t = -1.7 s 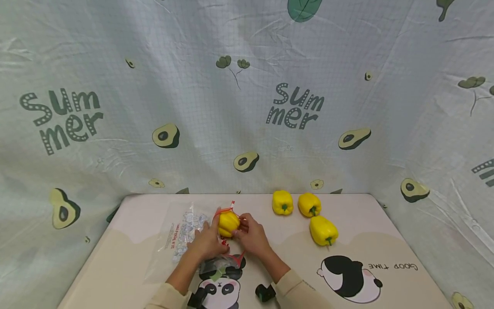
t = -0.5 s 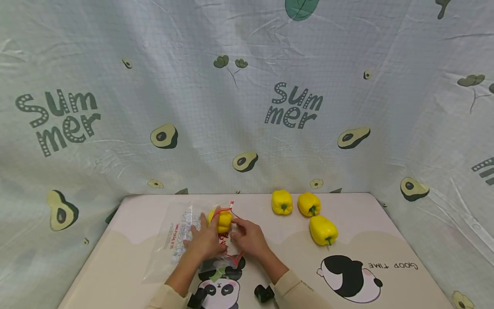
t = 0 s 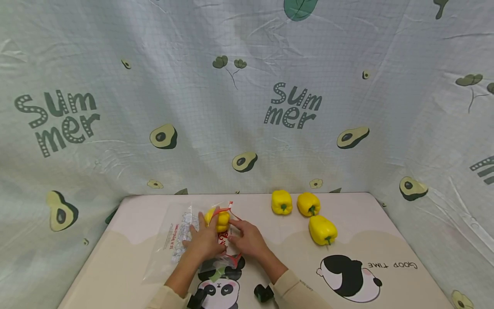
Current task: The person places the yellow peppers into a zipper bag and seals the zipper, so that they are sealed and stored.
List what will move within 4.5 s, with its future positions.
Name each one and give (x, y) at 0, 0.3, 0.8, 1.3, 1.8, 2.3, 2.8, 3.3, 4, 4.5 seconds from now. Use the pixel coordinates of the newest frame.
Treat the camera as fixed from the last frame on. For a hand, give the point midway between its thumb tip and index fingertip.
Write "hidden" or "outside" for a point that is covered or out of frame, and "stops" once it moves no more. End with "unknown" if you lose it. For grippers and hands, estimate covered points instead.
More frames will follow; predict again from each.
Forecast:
right hand: (226, 229) (224, 231) (221, 233) (219, 235) (222, 233) (237, 218) (249, 207) (261, 199) (279, 195) (280, 197)

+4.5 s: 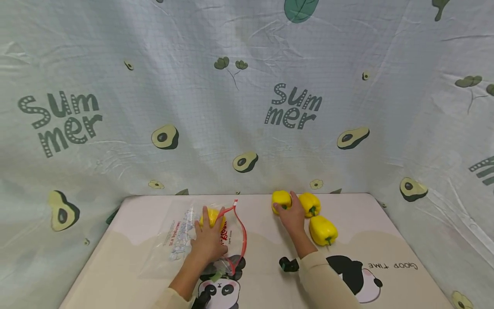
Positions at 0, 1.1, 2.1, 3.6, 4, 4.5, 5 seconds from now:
yellow bell pepper: (282, 202) (282, 201) (279, 203) (272, 209) (270, 213) (266, 216) (263, 220)
right hand: (281, 198) (280, 198) (278, 200) (271, 206) (269, 210) (265, 213) (262, 215)

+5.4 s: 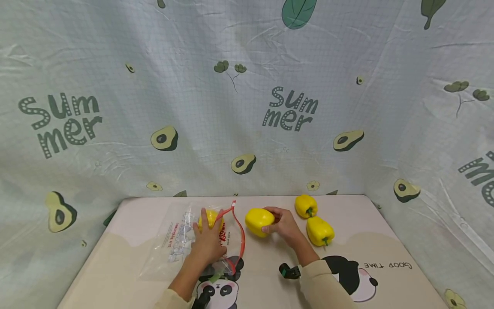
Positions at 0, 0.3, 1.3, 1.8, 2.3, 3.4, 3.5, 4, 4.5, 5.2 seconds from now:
yellow bell pepper: (259, 222) (258, 223) (250, 229) (240, 234) (236, 235) (235, 231) (234, 231) (233, 231) stops
right hand: (258, 218) (256, 220) (248, 225) (239, 231) (234, 230) (232, 227) (233, 227) (231, 228) (230, 225) (234, 227)

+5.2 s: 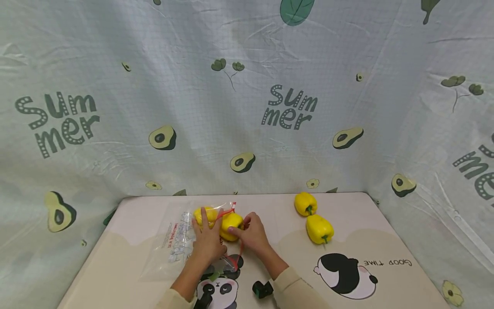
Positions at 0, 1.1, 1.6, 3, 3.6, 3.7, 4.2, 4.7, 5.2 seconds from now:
yellow bell pepper: (232, 227) (227, 223) (223, 221) (218, 215) stops
right hand: (233, 226) (228, 228) (228, 225) (223, 222) (221, 223) (221, 223) (238, 217) (253, 213) (274, 208)

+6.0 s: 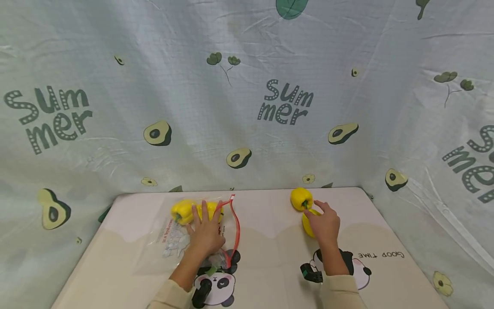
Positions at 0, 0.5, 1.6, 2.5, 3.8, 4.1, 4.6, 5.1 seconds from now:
yellow bell pepper: (313, 223) (314, 222) (290, 222) (266, 226) (239, 232) (234, 232) (230, 233) (227, 234)
right hand: (308, 206) (311, 218) (286, 219) (263, 225) (236, 231) (230, 231) (227, 227) (225, 229)

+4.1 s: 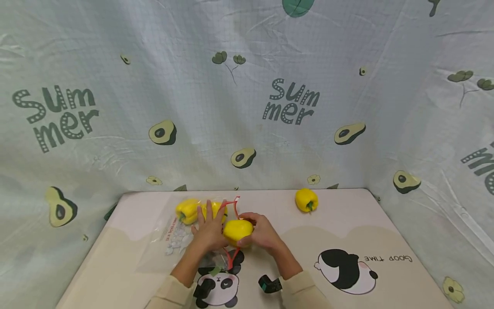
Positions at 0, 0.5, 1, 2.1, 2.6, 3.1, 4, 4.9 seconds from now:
yellow bell pepper: (238, 232) (234, 233) (231, 233) (225, 232) stops
right hand: (234, 230) (231, 226) (229, 228) (226, 228) (224, 231) (222, 231) (226, 227) (272, 198)

